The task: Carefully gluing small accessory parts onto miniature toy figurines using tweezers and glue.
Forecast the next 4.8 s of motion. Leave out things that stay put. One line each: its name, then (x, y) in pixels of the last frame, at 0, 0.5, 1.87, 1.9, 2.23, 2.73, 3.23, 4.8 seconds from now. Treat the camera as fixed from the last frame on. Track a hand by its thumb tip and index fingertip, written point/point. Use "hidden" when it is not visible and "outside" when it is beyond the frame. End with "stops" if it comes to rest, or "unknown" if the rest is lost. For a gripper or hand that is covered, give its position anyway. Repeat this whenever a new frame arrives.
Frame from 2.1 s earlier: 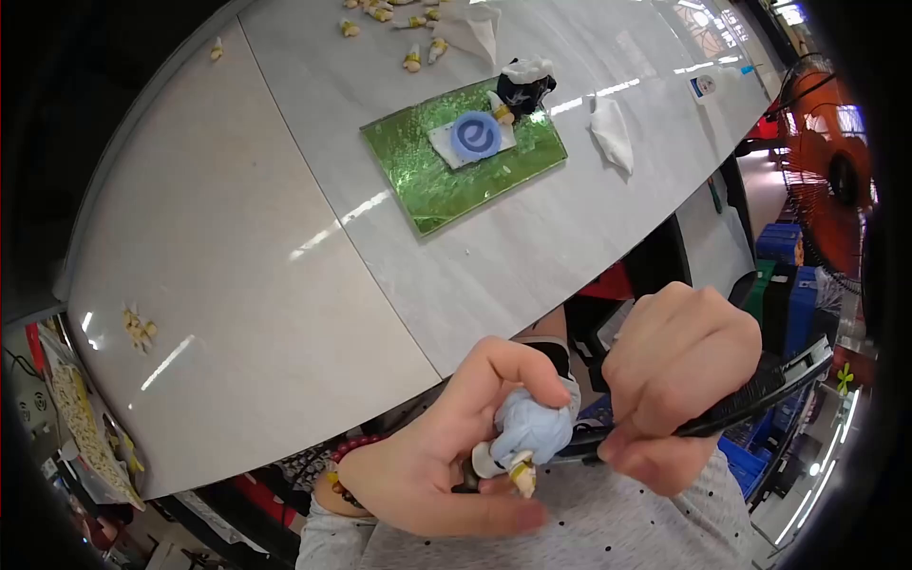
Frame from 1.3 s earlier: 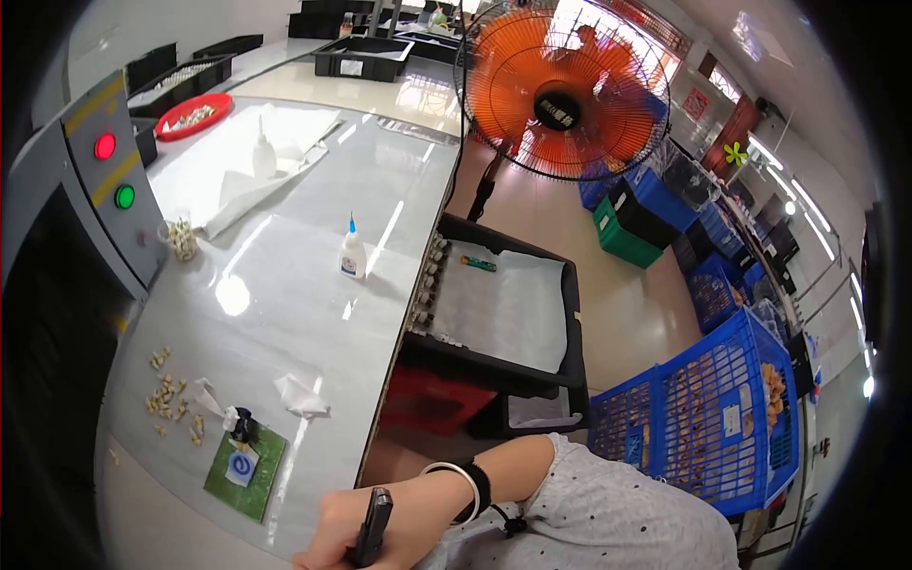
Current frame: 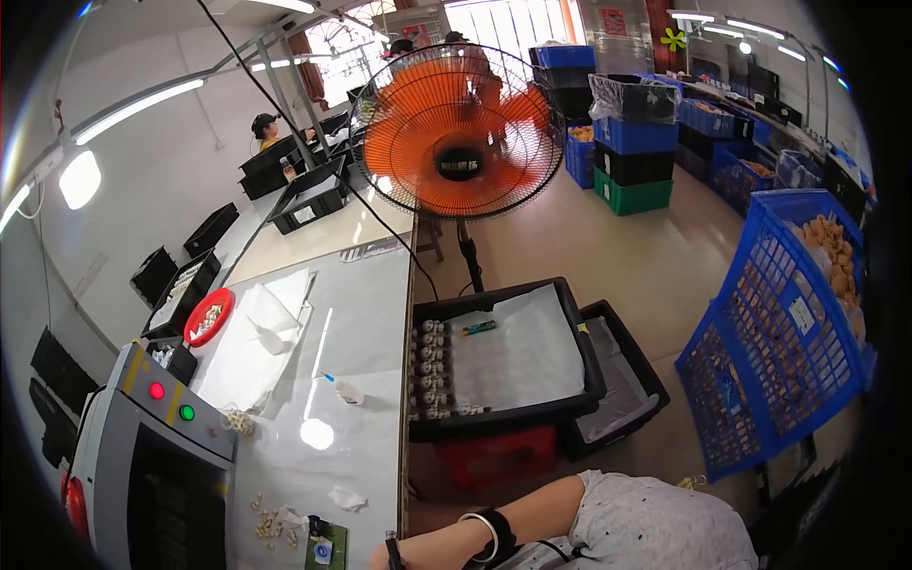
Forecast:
blue-haired elf figurine: hidden hidden outside outside outside outside outside (488, 372)
black utility knife: (393, 553) (385, 552) (348, 474) stops
right hand: outside outside (356, 461)/(321, 459) (357, 461)/(318, 460) (384, 560)/(358, 551) outside outside (499, 373)/(499, 366)

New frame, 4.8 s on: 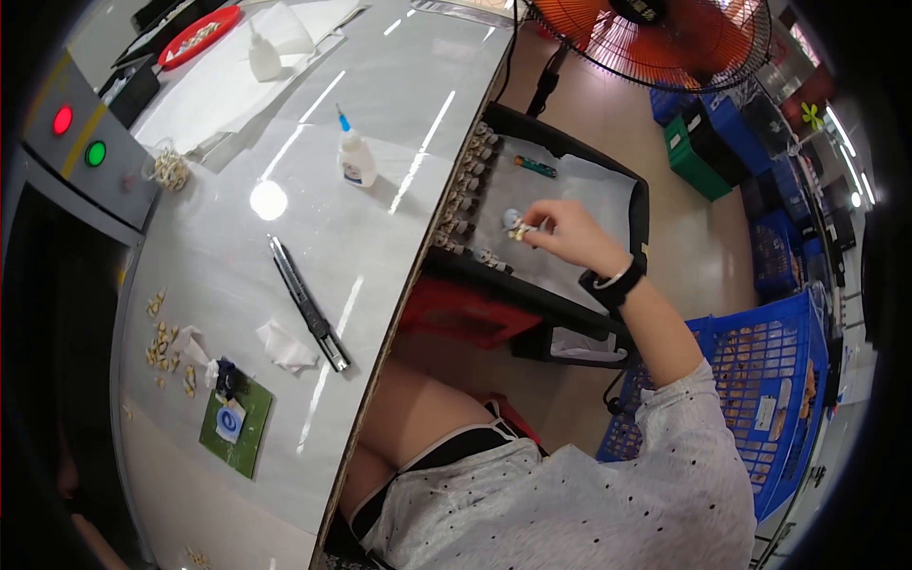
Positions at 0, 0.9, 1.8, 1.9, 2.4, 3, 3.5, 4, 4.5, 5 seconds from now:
blue-haired elf figurine: (516, 225) (472, 242) hidden hidden hidden hidden hidden hidden hidden hidden
blue-haired elf figurine: hidden hidden outside (300, 553) (288, 568) (279, 569) (279, 569) (263, 564) (258, 566) (254, 569)
glue bottle with blue nozzle: (356, 158) (356, 158) (328, 535) (324, 521) (299, 495) (296, 514) (285, 549) outside outside (290, 565)
right hand: (532, 235)/(533, 226) (464, 190)/(470, 165) (336, 556)/(329, 530) (330, 537)/(326, 513) (339, 492)/(307, 466) (339, 507)/(299, 468) (369, 557)/(310, 498) outside/(331, 563) outside outside/(324, 498)

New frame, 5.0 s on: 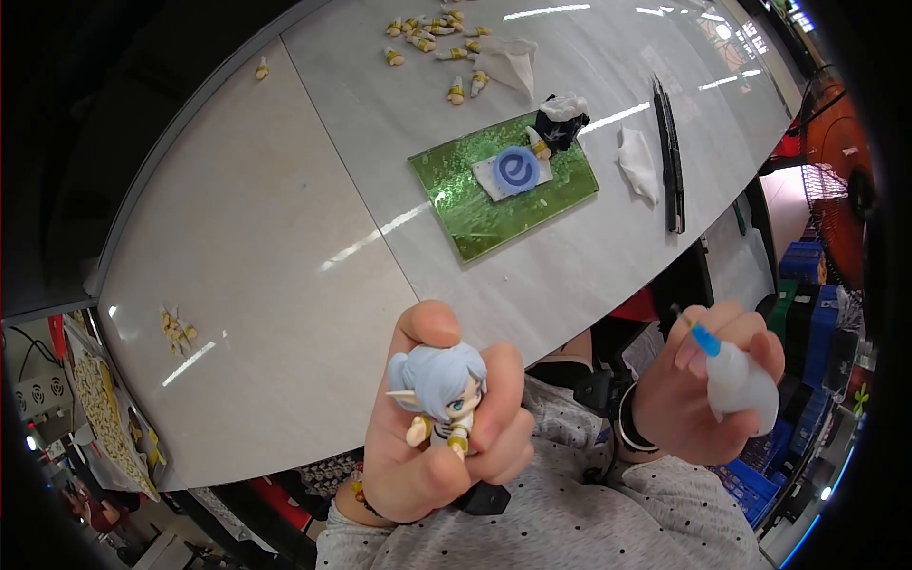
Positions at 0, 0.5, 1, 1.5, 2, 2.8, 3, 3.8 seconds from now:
blue-haired elf figurine: (442, 393) (427, 401) (425, 418) (437, 434) (449, 420) (479, 490) (496, 493) (527, 458)
black utility knife: (670, 155) (670, 155) (670, 155) (670, 155) (695, 178) (705, 432) (676, 438) (695, 460)
glue bottle with blue nozzle: (740, 385) (766, 162) (715, 111) stops
left hand: (438, 461)/(440, 312) (398, 465)/(432, 321) (430, 491)/(411, 341) (432, 521)/(442, 368) (440, 486)/(461, 352) (521, 546)/(479, 441) (535, 544)/(509, 446) (554, 515)/(563, 407)
right hand: (739, 454)/(769, 320) (778, 157)/(776, 131) (740, 125)/(766, 113) (751, 183)/(753, 158) (700, 193)/(681, 148) (726, 460)/(692, 434) (676, 489)/(646, 460) (597, 494)/(607, 479)

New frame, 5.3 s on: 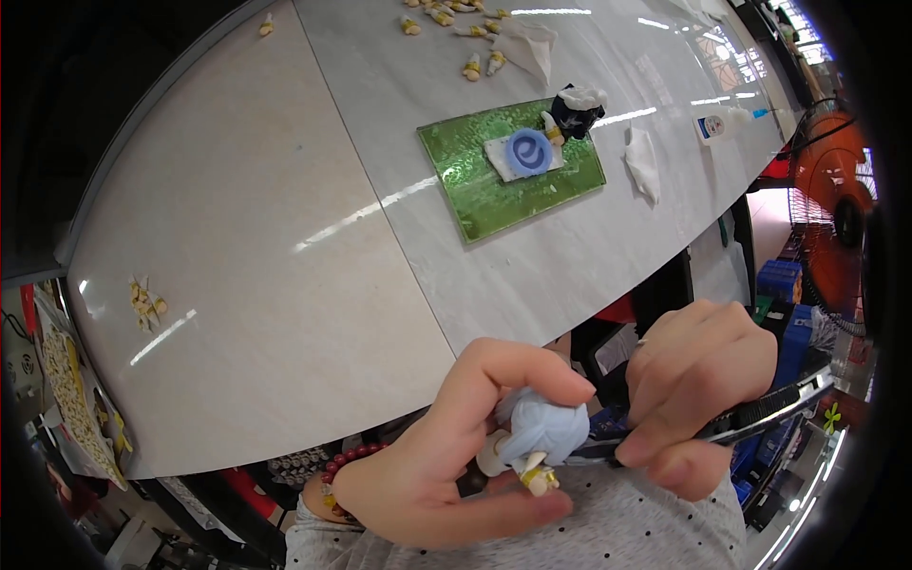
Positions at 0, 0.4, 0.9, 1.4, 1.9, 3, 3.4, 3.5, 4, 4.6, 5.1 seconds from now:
blue-haired elf figurine: (536, 439) (535, 441) (539, 427) (543, 426) (546, 423) (552, 413) (548, 412) (546, 413) (556, 412) (531, 432) (540, 405)
black utility knife: (705, 429) (691, 429) (706, 429) (715, 423) (715, 411) (699, 400) (704, 410) (702, 411) (730, 198) (665, 156) (665, 156)
glue bottle with blue nozzle: (720, 124) (720, 124) (720, 124) (720, 124) (720, 124) (720, 124) (720, 124) (720, 124) (720, 124) (720, 123) (768, 342)
left hand: (556, 500)/(573, 379) (555, 510)/(576, 386) (543, 492)/(562, 371) (545, 507)/(576, 379) (562, 496)/(574, 368) (573, 485)/(587, 360) (568, 480)/(583, 367) (568, 487)/(581, 369) (577, 489)/(591, 360) (567, 506)/(572, 364) (581, 485)/(579, 335)
right hand: (629, 478)/(627, 451) (652, 469)/(635, 446) (620, 467)/(625, 448) (620, 466)/(622, 445) (623, 453)/(634, 433) (635, 432)/(652, 415) (624, 447)/(638, 427) (620, 449)/(636, 426) (707, 160)/(707, 137) (717, 123)/(727, 117) (787, 389)/(778, 321)

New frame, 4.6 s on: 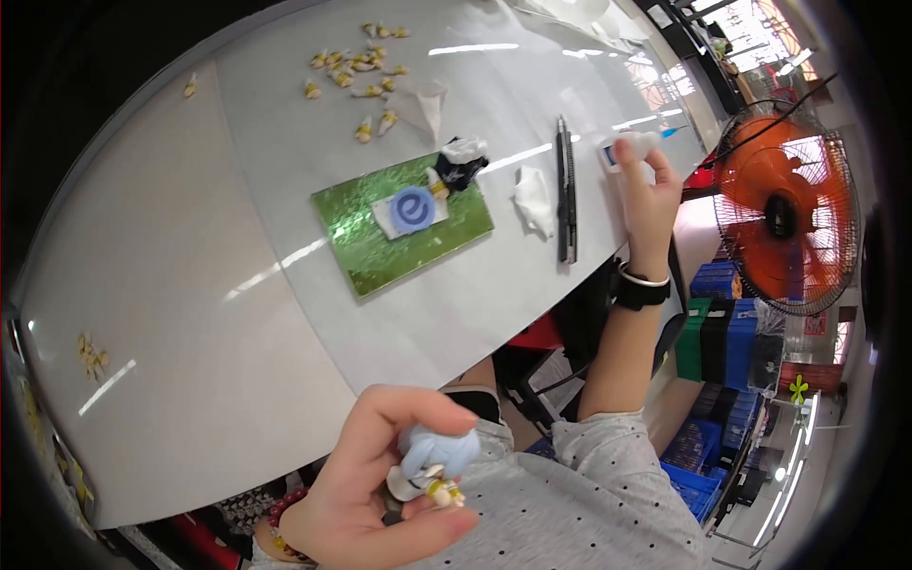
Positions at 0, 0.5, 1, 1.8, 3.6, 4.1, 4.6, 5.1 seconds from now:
blue-haired elf figurine: (432, 465) (435, 440) (442, 444) hidden (445, 456) (449, 456) (462, 463) (469, 461)
black utility knife: (566, 191) (566, 191) (566, 191) (566, 191) (604, 447) (593, 427) (613, 424) (617, 427)
glue bottle with blue nozzle: (628, 150) (667, 362) (609, 422) (616, 434) (639, 150) stops
left hand: (480, 528)/(463, 402) (488, 509)/(464, 376) (492, 513)/(478, 384) unknown
right hand: (625, 150)/(637, 142) (707, 397)/(683, 337) (672, 465)/(591, 393) (654, 475)/(592, 414) (603, 474)/(584, 456) (549, 456)/(546, 442) (550, 467)/(549, 453) (549, 474)/(555, 460)

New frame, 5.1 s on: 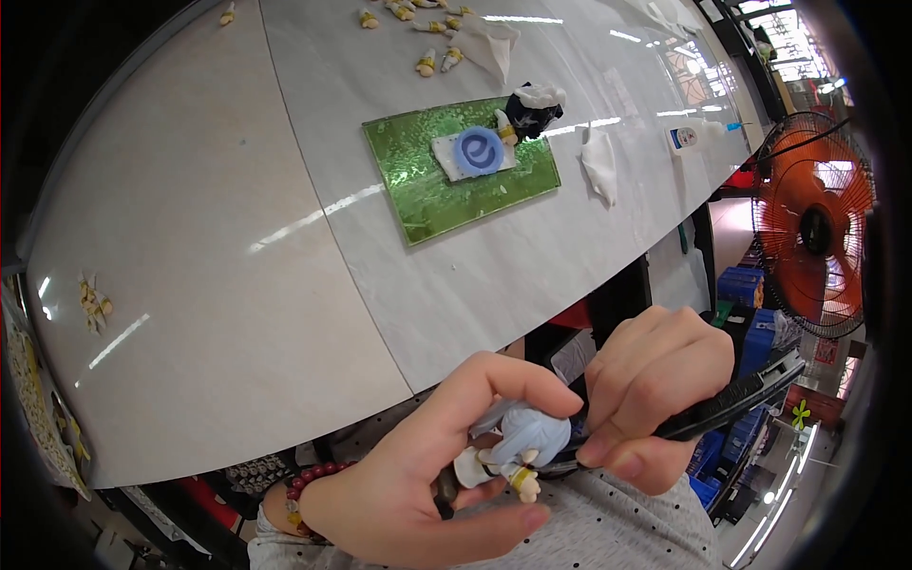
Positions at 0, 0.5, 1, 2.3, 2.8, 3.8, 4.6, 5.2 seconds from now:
blue-haired elf figurine: (517, 447) (511, 448) hidden (520, 461) (520, 464) (521, 467) (495, 445) (481, 440)
black utility knife: (684, 420) (680, 429) hidden (638, 455) (637, 461) (613, 477) (686, 233) (661, 123)

